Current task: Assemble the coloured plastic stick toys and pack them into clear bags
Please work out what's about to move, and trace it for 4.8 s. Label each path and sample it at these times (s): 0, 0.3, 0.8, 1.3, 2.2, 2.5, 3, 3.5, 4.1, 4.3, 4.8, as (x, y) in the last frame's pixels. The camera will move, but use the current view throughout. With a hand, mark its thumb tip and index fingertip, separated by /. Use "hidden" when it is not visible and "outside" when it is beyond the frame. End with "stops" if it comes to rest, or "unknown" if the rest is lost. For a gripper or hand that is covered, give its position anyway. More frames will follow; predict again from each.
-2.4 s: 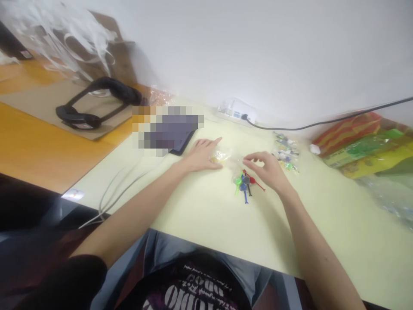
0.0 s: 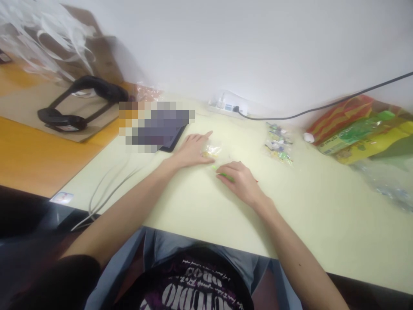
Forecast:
green stick toy: (221, 171) (225, 165) (237, 164) (248, 154) (249, 153) (244, 154) (216, 154) (210, 157) stops
red stick toy: (245, 173) (245, 173) (245, 173) (245, 173) (245, 173) (245, 173) (245, 173) (245, 173) (245, 173) (245, 173) (242, 159)
right hand: (218, 176)/(215, 177) (225, 167)/(222, 170) (237, 157)/(232, 159) (249, 157)/(248, 142) (255, 154)/(254, 155) (250, 155)/(253, 156) (223, 154)/(225, 155) (219, 159)/(215, 159) (249, 180)/(253, 176) (251, 180)/(251, 182) (248, 164)/(248, 166)

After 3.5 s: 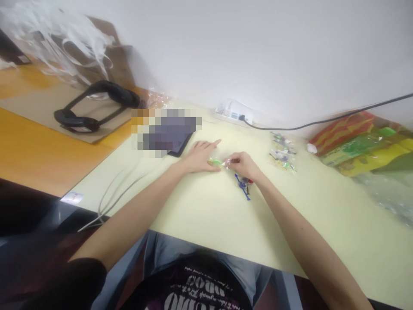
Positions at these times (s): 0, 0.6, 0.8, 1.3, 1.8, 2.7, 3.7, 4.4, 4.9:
red stick toy: (252, 181) (251, 180) (251, 181) (249, 167) (223, 157) hidden hidden hidden hidden
black stick toy: (246, 184) (246, 184) (246, 184) (246, 184) (246, 184) (245, 183) (246, 168) (218, 156) (213, 157)
right hand: (226, 166)/(222, 165) (256, 188)/(259, 184) (258, 188)/(257, 189) (255, 172)/(255, 174) (232, 160)/(229, 160) (252, 194)/(257, 192) (257, 167)/(261, 169) (231, 157)/(230, 159) (249, 161)/(244, 161)

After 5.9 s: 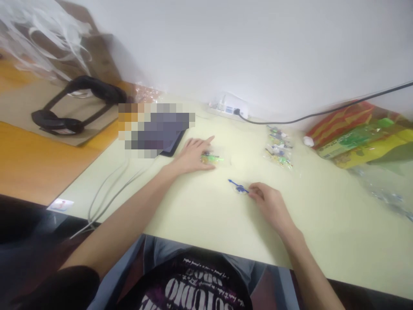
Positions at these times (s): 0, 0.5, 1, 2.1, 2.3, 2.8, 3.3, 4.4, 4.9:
clear plastic bag: (216, 158) (215, 159) (215, 159) (219, 163) (223, 169) (221, 178) (222, 178) (226, 171) (230, 171)
green stick toy: (212, 159) (212, 159) (212, 159) (212, 159) (225, 167) (226, 172) (227, 174) (229, 167) (234, 166)
red stick toy: hidden hidden hidden hidden hidden (212, 183) hidden (215, 175) (221, 172)
black stick toy: (207, 153) (207, 153) (207, 153) (207, 153) (208, 160) (212, 182) (211, 181) (215, 178) (221, 172)
blue stick toy: (240, 188) (241, 172) (226, 156) (218, 161) (219, 166) (220, 179) (221, 178) (225, 172) (231, 170)
left hand: (214, 168)/(215, 137) (213, 169)/(214, 138) (213, 169)/(214, 138) (222, 173)/(221, 142) (226, 164)/(222, 144) (229, 160)/(228, 159) (228, 159)/(224, 164) (222, 152)/(220, 155) (224, 153)/(223, 152)
right hand: (253, 192)/(249, 193) (253, 170)/(253, 173) (238, 156)/(235, 158) (231, 169)/(230, 166) (240, 166)/(236, 167) (248, 167)/(240, 166) (253, 172)/(245, 169) (245, 164)/(254, 148) (248, 168)/(259, 151)

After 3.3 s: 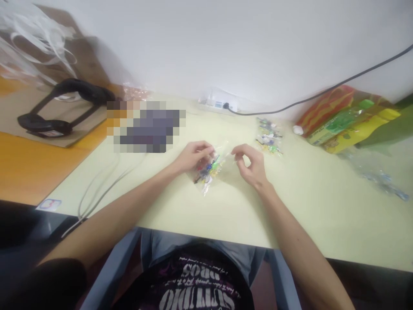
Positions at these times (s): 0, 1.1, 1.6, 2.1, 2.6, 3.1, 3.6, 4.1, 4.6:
clear plastic bag: (210, 168) (213, 160) (215, 159) (217, 162) (218, 166) (217, 167) (214, 170) (213, 170) (214, 177)
green stick toy: (216, 165) (217, 157) (220, 155) (219, 160) (221, 163) (218, 162) (218, 166) (216, 167) (217, 174)
red stick toy: hidden (203, 165) (206, 160) (208, 169) (209, 172) (208, 172) (205, 174) (205, 175) (205, 180)
black stick toy: (203, 174) (206, 171) (210, 164) (213, 171) (214, 174) (211, 174) (211, 177) (211, 178) (211, 185)
blue stick toy: (209, 168) (212, 161) (215, 157) (216, 162) (216, 164) (215, 167) (213, 169) (213, 171) (214, 180)
yellow stick toy: (212, 173) (218, 166) hidden hidden hidden (222, 169) (221, 173) (220, 177) (221, 180)
left hand: (215, 149)/(213, 155) (208, 142)/(208, 146) (208, 140)/(208, 141) (211, 141)/(206, 146) (209, 145)/(211, 146) (209, 144)/(206, 149) (214, 149)/(208, 141) (215, 149)/(211, 140) (220, 158)/(218, 150)
right hand: (240, 159)/(232, 157) (230, 151)/(239, 136) (231, 153)/(241, 136) (233, 147)/(233, 149) (237, 151)/(232, 150) (231, 151)/(231, 153) (231, 148)/(232, 144) (226, 155)/(228, 149) (220, 157)/(219, 164)

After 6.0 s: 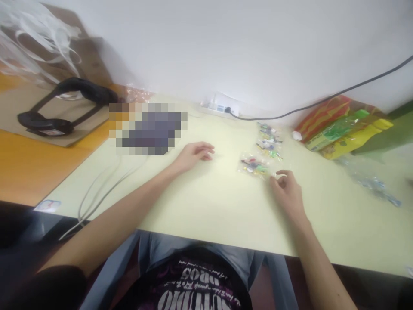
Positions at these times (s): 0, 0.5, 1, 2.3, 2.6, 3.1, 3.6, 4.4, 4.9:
clear plastic bag: (255, 167) (256, 164) (268, 156) (225, 162) (220, 159) (223, 157) (171, 123) (225, 142) (227, 138)
green stick toy: (262, 169) hidden hidden (228, 162) (226, 160) (227, 174) hidden hidden hidden
red stick toy: (252, 161) hidden hidden hidden (220, 153) (249, 171) stops
blue stick toy: hidden hidden hidden hidden (222, 157) (233, 167) (236, 168) (242, 169) hidden
left hand: (212, 151)/(213, 150) (211, 154)/(215, 151) (211, 154)/(216, 152) (219, 166)/(220, 149) (216, 155)/(215, 144) (212, 149)/(218, 136) (163, 118)/(157, 102) (218, 150)/(220, 138) (212, 148)/(217, 142)
right hand: (272, 179)/(275, 176) (250, 178)/(244, 165) (260, 165)/(259, 152) (241, 162)/(239, 157) (246, 165)/(240, 161) (245, 161)/(241, 158) (218, 180)/(215, 166) (210, 187)/(205, 173) (227, 176)/(224, 165)

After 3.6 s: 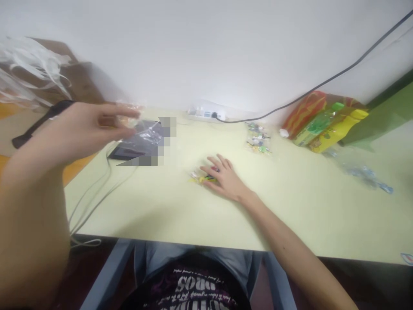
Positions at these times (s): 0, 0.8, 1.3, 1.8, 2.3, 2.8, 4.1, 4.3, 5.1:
clear plastic bag: (146, 135) (211, 146) (211, 143) stops
blue stick toy: (223, 170) (228, 171) hidden hidden hidden (236, 186) stops
yellow stick toy: (201, 179) (199, 184) (204, 181) (209, 183) (210, 177) stops
white stick toy: (194, 175) (194, 175) (194, 175) (189, 175) (188, 164) (192, 164) (199, 171) (197, 172) (195, 173)
left hand: (141, 131)/(136, 117) (206, 155)/(208, 143) (197, 153)/(203, 147) (195, 176)/(197, 175) (193, 167)/(191, 167) (198, 171)/(198, 163) (200, 171)/(200, 171) (198, 172)/(197, 171) (197, 177)/(200, 175)
right hand: (205, 183)/(202, 170) (198, 191)/(192, 178) (212, 179)/(208, 169) (210, 186)/(209, 181) (206, 166)/(208, 173) (197, 175)/(201, 177) (203, 174)/(205, 184) (209, 172)/(210, 181) (198, 179)/(200, 182)

